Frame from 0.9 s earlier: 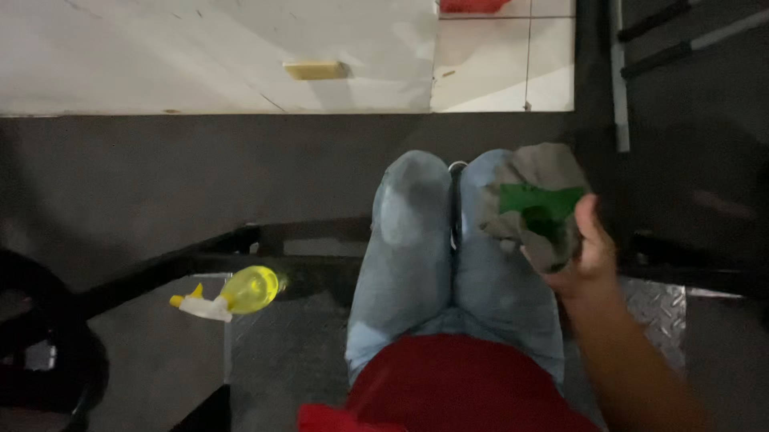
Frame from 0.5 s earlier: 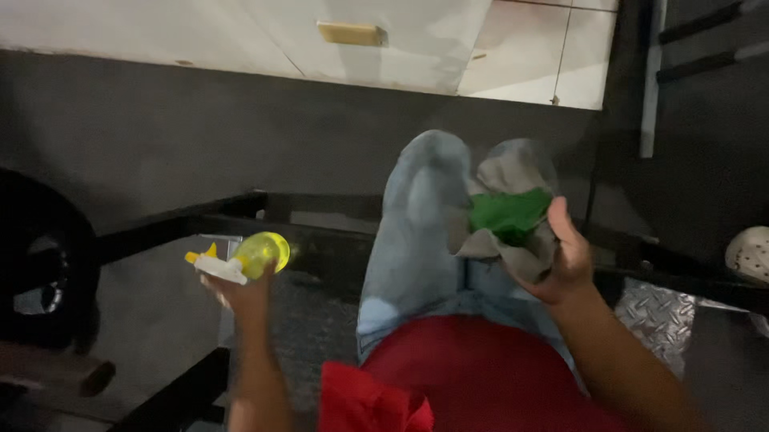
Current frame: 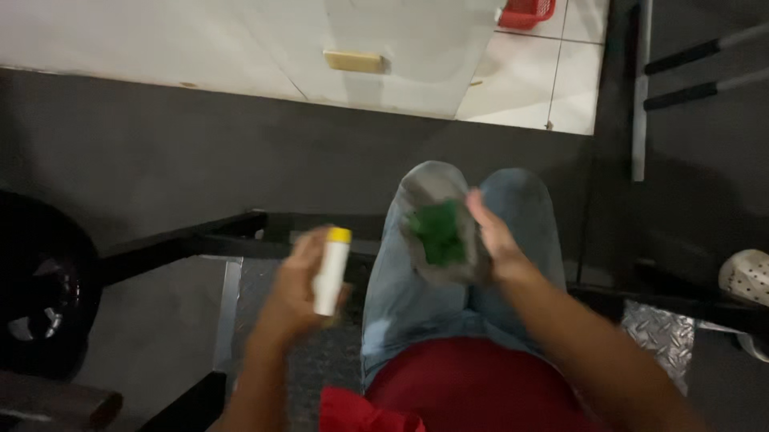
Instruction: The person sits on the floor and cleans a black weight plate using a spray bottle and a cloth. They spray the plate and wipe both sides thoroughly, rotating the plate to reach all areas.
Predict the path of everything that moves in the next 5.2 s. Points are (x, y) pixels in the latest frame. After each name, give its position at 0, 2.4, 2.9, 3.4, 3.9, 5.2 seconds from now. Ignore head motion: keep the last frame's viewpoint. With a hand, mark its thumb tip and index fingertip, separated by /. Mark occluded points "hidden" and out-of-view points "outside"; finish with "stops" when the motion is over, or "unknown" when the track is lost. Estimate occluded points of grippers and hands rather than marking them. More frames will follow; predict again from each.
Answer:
yellow spray bottle: (327, 278) (239, 295) stops
grey and green cloth: (441, 230) hidden hidden hidden hidden (424, 94)
black weight plate with red label: hidden hidden outside (546, 254) (518, 240) (411, 216)

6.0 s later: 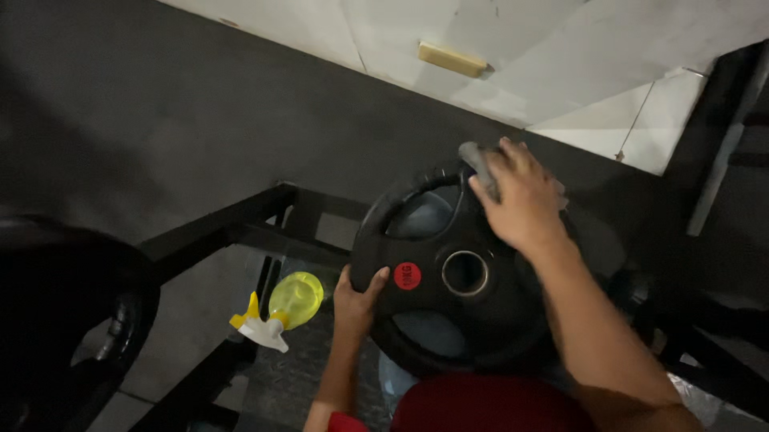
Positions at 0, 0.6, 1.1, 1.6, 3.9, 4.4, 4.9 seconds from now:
grey and green cloth: (493, 170) (456, 179) (693, 218) (534, 330) (688, 334) (683, 337) (692, 340)
black weight plate with red label: (463, 271) (470, 272) (556, 297) (578, 310) stops
left hand: (390, 272)/(371, 269) (407, 274)/(368, 269) (501, 277)/(467, 253) (458, 284)/(487, 254) unknown
right hand: (477, 182)/(490, 161) (411, 219)/(409, 187) (671, 240)/(674, 218) (521, 396)/(511, 380) outside/(731, 297) (713, 391)/(752, 338) outside/(707, 303)

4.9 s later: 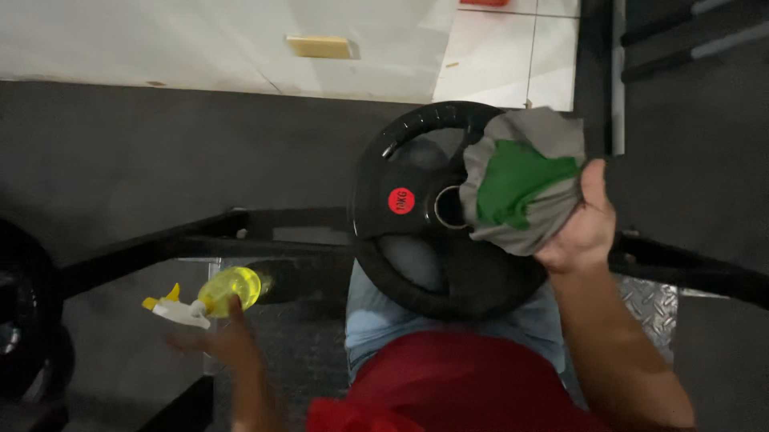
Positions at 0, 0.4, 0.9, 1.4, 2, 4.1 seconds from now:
yellow spray bottle: (217, 296) (246, 298) (396, 310) (407, 298) (277, 248) (262, 269)
grey and green cloth: (520, 180) (491, 207) (471, 204) (459, 207) (492, 112) (518, 207)
left hand: (234, 304)/(171, 351) (256, 290)/(210, 274) (426, 307)/(407, 286) (428, 302)/(414, 280) (277, 245)/(247, 237) (296, 176)/(314, 163)
right hand: (599, 169)/(520, 144) (558, 185)/(495, 169) (532, 184)/(477, 175) (517, 187)/(468, 183) (472, 123)/(481, 94) (512, 240)/(510, 220)

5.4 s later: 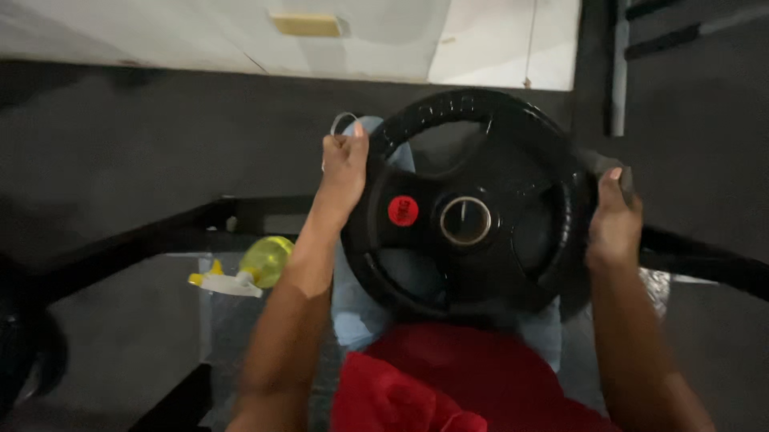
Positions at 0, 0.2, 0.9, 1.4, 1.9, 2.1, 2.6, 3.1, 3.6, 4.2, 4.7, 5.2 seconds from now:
grey and green cloth: (610, 174) (647, 176) (624, 168) (543, 115) (375, 236) (393, 283) (396, 240) (425, 236) (450, 121) (558, 186) (531, 157) (545, 231)
black weight plate with red label: (466, 214) (475, 218) (474, 221) (465, 209) (454, 202) (455, 207) (456, 212) (451, 206) (453, 208) stops
left hand: (364, 137)/(360, 158) (373, 139)/(368, 160) (357, 146)/(369, 158) (339, 144)/(353, 136) (312, 106)/(355, 107) (378, 86)/(411, 102) (341, 93)/(390, 84) (354, 79)/(388, 87) (338, 75)/(369, 78) (333, 97)/(357, 87) stops
right hand: (620, 179)/(618, 197) (677, 179)/(668, 194) (649, 166)/(632, 180) (559, 162)/(556, 132) (361, 299)/(343, 275) (394, 313)/(387, 292) (386, 290)/(374, 273) (425, 276)/(421, 250) (385, 167)/(394, 150) (547, 201)/(557, 160) (521, 168)/(536, 125) (538, 263)/(557, 213)

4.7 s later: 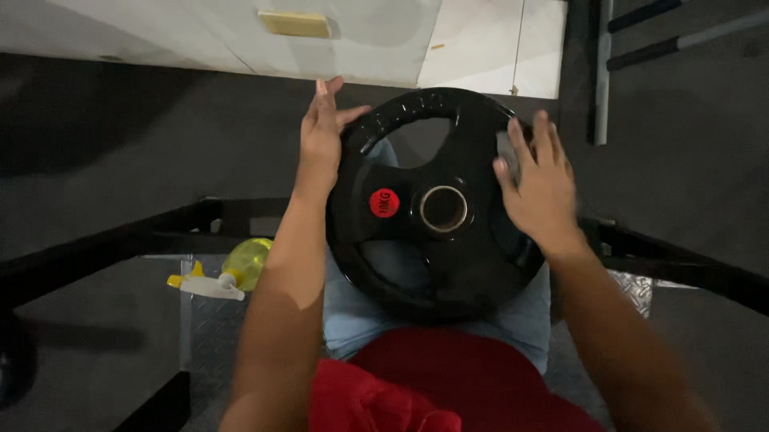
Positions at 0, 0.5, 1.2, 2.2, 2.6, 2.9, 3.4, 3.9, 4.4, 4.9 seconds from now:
grey and green cloth: (514, 158) (528, 232) (458, 240) (421, 109) (355, 210) (365, 283) (390, 164) (475, 246) (394, 282) (482, 271)
left hand: (320, 96)/(343, 86) (317, 96)/(343, 86) (320, 96)/(345, 84) (285, 93)/(328, 87) (289, 80)/(339, 85) (297, 91)/(340, 89) (303, 96)/(339, 89) stops
right hand: (504, 169)/(519, 126) (521, 264)/(539, 214) (465, 293)/(443, 256) (380, 136)/(402, 96) (335, 264)/(318, 232) (375, 337)/(365, 321) (396, 211)/(379, 181) (492, 305)/(479, 270) (418, 315)/(374, 310) (507, 297)/(478, 289)

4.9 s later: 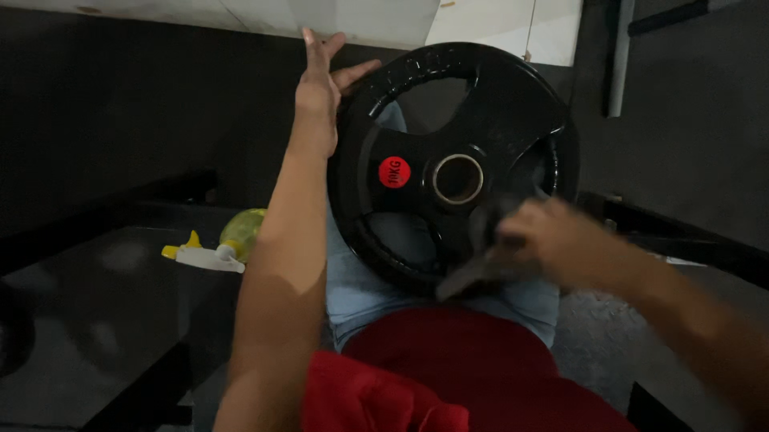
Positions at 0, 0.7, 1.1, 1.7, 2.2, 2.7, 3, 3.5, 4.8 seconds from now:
grey and green cloth: (495, 246) (547, 224) (539, 23) (370, 181) (492, 51) (478, 203) (499, 53) (368, 164) (619, 126)
left hand: (300, 48)/(342, 41) (300, 42)/(344, 39) (296, 35)/(340, 41) (286, 33)/(344, 35) (304, 36)/(347, 39) (307, 45)/(347, 47) (293, 49)/(339, 39) (293, 38)/(335, 39) (289, 181)/(299, 145)
right hand: (521, 273)/(490, 265) (544, 261)/(543, 232) (517, 67)/(529, 57) (347, 253)/(344, 228) (440, 97)/(453, 63) (502, 238)/(512, 204) (475, 75)/(500, 39) (334, 234)/(322, 219) (667, 158)/(668, 125)

